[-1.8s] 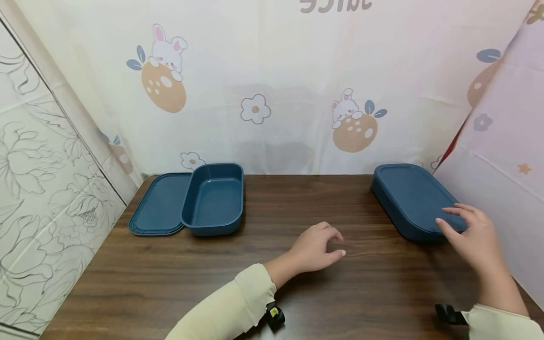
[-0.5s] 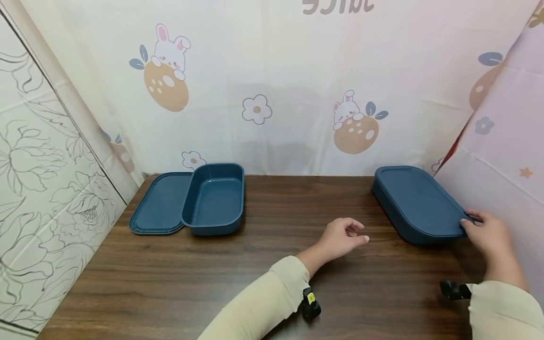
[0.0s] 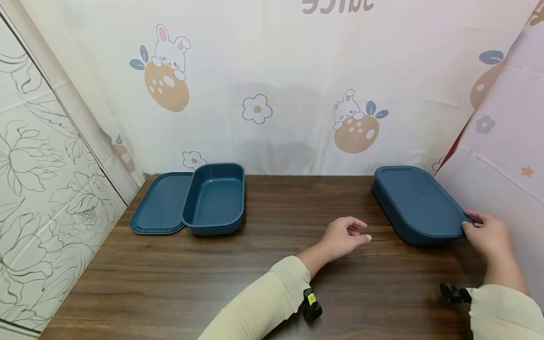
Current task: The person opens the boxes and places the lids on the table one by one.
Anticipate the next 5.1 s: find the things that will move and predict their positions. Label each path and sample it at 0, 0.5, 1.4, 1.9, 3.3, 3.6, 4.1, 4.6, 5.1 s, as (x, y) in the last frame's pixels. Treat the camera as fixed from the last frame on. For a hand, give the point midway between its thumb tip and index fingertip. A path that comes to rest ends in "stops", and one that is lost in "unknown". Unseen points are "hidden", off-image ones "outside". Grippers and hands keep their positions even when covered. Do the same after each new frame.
dark blue plastic box: (416, 212) (412, 215) (402, 219) (403, 219) (394, 227) (391, 228) (381, 228) (369, 228) (355, 229)
dark blue plastic lid: (421, 200) (416, 203) (405, 208) (406, 208) (396, 216) (393, 217) (382, 216) (371, 218) (356, 219)
left hand: (378, 234) (382, 235) (382, 230) (378, 225) (375, 223) (371, 224) (360, 225) (348, 226) (332, 229)
right hand: (480, 218) (473, 222) (458, 225) (454, 220) (440, 226) (439, 228) (427, 229) (413, 229) (397, 230)

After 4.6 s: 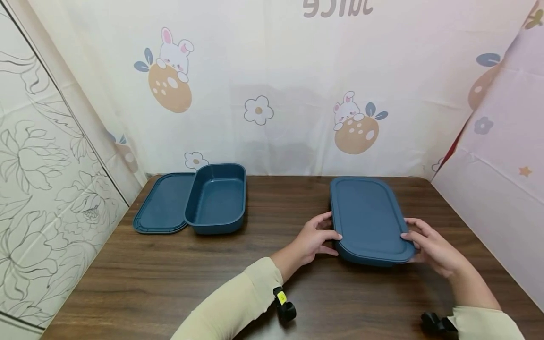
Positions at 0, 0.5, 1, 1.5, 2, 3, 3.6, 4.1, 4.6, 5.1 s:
dark blue plastic box: (369, 228) (356, 228) (342, 228) (329, 229) (317, 230) (302, 236) (297, 242) stops
dark blue plastic lid: (371, 217) (357, 218) (343, 218) (330, 218) (318, 221) (302, 227) (298, 235) stops
left hand: (348, 225) (333, 228) (319, 229) (305, 230) (294, 233) (276, 238) (272, 245) (271, 246) (269, 247) (269, 250)
right hand: (413, 228) (397, 229) (383, 229) (370, 229) (357, 230) (342, 237) (337, 243) (336, 243) (339, 243) (344, 242)

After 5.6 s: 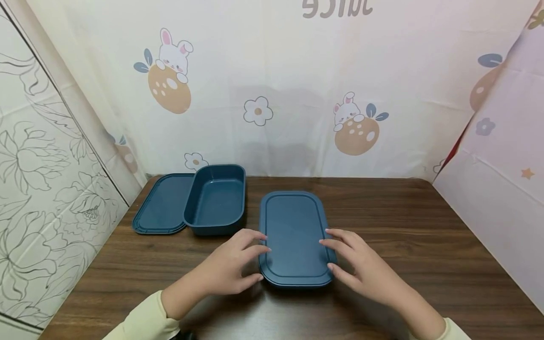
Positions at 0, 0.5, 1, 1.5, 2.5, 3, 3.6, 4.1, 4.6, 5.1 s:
dark blue plastic lid: (296, 237) (296, 237) (296, 237) (296, 236) (299, 234) (302, 233) (305, 231) (308, 230) (311, 229) (318, 223)
left hand: (275, 265) (287, 280) (288, 283) (281, 281) (287, 272) (287, 269) (278, 261) (271, 261) (266, 263) (262, 257)
right hand: (333, 256) (317, 275) (310, 285) (309, 284) (306, 276) (317, 272) (331, 267) (340, 265) (348, 268) (354, 260)

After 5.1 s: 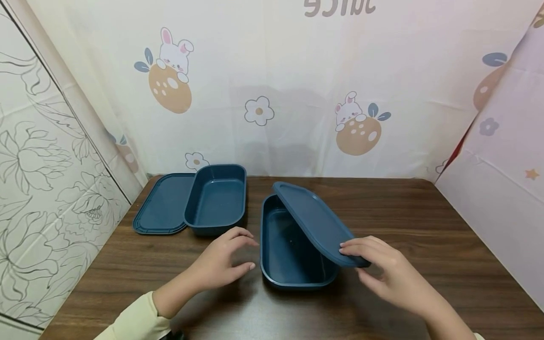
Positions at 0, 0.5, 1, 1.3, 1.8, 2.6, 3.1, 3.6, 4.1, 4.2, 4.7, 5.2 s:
dark blue plastic box: (298, 241) (298, 241) (298, 241) (297, 241) (297, 241) (296, 241) (296, 238) (299, 229) (305, 221) (308, 220) (314, 213) (323, 206)
dark blue plastic lid: (320, 224) (327, 218) (338, 209) (345, 207) (351, 205) (362, 210) (369, 213) (376, 212) (393, 207) (397, 207) (402, 204) (401, 201)
left hand: (263, 258) (262, 254) (268, 253) (270, 251) (272, 252) (270, 249) (271, 247) (274, 238) (281, 230) (283, 228) (291, 222) (301, 214)
right hand: (357, 261) (368, 258) (381, 252) (384, 247) (385, 244) (395, 242) (401, 239) (411, 237) (425, 235) (428, 235) (429, 232) (426, 227)

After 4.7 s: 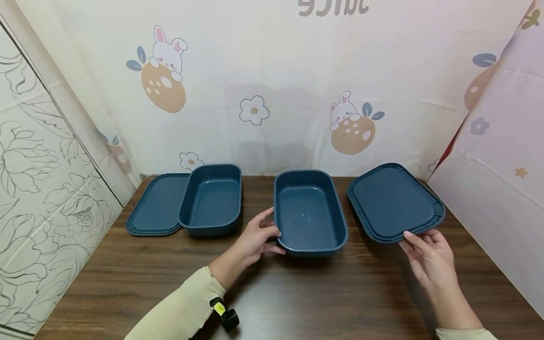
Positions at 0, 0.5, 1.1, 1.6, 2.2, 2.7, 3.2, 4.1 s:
dark blue plastic box: (309, 212) (318, 205) (323, 201) (323, 199) (325, 199) (325, 200) (325, 200) hidden
dark blue plastic lid: (395, 202) (395, 199) (387, 196) (382, 194) (383, 195) (380, 198) (379, 199) hidden
left hand: (286, 221) (296, 214) (304, 208) (306, 206) stops
right hand: (422, 229) (419, 225) (410, 221) (403, 220) (417, 214) (419, 216) (419, 219) unknown

